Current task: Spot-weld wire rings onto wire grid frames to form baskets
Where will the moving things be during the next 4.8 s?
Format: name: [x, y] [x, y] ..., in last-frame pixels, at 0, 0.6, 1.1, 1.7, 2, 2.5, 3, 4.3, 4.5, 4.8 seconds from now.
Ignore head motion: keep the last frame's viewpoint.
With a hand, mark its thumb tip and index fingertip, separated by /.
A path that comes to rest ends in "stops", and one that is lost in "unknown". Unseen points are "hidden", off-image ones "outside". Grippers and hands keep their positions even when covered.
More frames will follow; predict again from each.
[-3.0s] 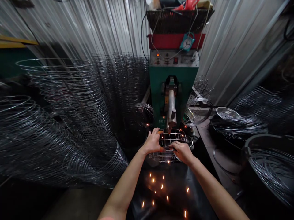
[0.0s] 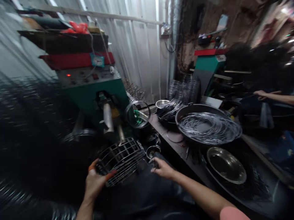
welded wire basket: [121, 161] [123, 163] [124, 158] [123, 156] [123, 155] [120, 152] [119, 147] [117, 166] stops
wire grid frame: [122, 163] [124, 164] [124, 160] [124, 157] [124, 157] [121, 154] [120, 147] [117, 168] stops
left hand: [116, 167]/[100, 158] [122, 171]/[111, 156] [122, 167]/[113, 151] [122, 160]/[112, 146] [122, 157]/[112, 144] [121, 151]/[110, 142] [119, 145]/[108, 138] [118, 173]/[111, 153] [118, 172]/[112, 152] [119, 170]/[112, 151]
right hand: [153, 171]/[149, 165] [127, 162]/[123, 163] [125, 164]/[121, 163] [128, 155]/[122, 158] [127, 153]/[122, 155] [123, 150]/[121, 147] [146, 155]/[146, 153] [121, 164]/[119, 167] [120, 162]/[119, 164] [122, 167]/[118, 166]

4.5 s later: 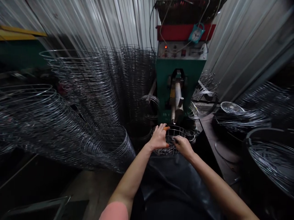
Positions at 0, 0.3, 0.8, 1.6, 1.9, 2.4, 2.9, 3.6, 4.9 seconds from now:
welded wire basket: [169, 141] [170, 141] [172, 139] [172, 133] [172, 132] [173, 127] [173, 136] [173, 138] [173, 131]
wire grid frame: [169, 142] [170, 142] [172, 140] [172, 135] [172, 133] [173, 128] [173, 137] [173, 140] [174, 132]
left hand: [168, 146]/[169, 128] [169, 145]/[170, 127] [170, 142]/[170, 126] [171, 133]/[171, 120] [172, 132]/[171, 119] [173, 127]/[170, 114] [172, 136]/[170, 121] [171, 139]/[171, 122] unknown
right hand: [172, 140]/[170, 140] [173, 145]/[170, 141] [175, 142]/[170, 140] [176, 132]/[172, 130] [178, 134]/[176, 131] [187, 159]/[185, 160] [185, 165]/[184, 168] [188, 155]/[186, 158] [177, 122]/[178, 122]

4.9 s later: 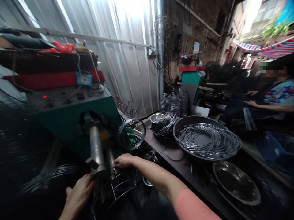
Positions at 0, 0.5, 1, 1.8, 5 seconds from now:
welded wire basket: [115, 186] [119, 197] outside hidden hidden
wire grid frame: [117, 186] [121, 196] [95, 213] outside outside
right hand: [114, 169]/[116, 168] [117, 182]/[116, 177] [103, 186]/[105, 188] [114, 214]/[118, 206] [166, 202]/[163, 212]

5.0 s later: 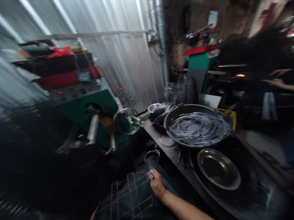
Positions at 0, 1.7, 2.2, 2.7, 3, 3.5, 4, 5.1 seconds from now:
wire grid frame: [128, 199] [140, 174] [138, 177] [118, 197] [110, 203] [119, 202] [116, 207] [119, 199]
wire ring: hidden hidden hidden [96, 194] [110, 201] [119, 200] [116, 205] [118, 196]
right hand: [148, 174]/[146, 180] [148, 172]/[148, 174] [148, 171]/[148, 175] [136, 161]/[135, 162] [131, 170]/[133, 164] [140, 177]/[139, 170] [140, 179]/[139, 173] [140, 168]/[142, 167]

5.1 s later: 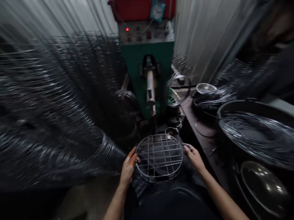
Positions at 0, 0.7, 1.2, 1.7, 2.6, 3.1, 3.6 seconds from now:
wire grid frame: [159, 158] [167, 154] [161, 164] [153, 170] [159, 160] stops
left hand: [137, 154]/[135, 147] [141, 153]/[139, 146] [139, 157]/[138, 149] [131, 156]/[138, 151] [141, 158]/[141, 150] [141, 158]/[142, 155] [141, 159]/[141, 152]

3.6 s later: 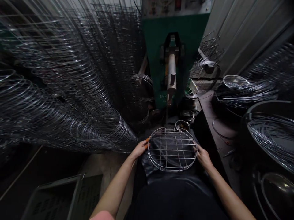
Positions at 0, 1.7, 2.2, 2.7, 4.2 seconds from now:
wire grid frame: [172, 149] hidden [168, 136] [168, 136] [172, 148]
wire ring: hidden [201, 87] [208, 94] hidden [173, 148]
right hand: [193, 148]/[190, 142] [201, 98]/[199, 100] [226, 103]/[226, 99] unknown

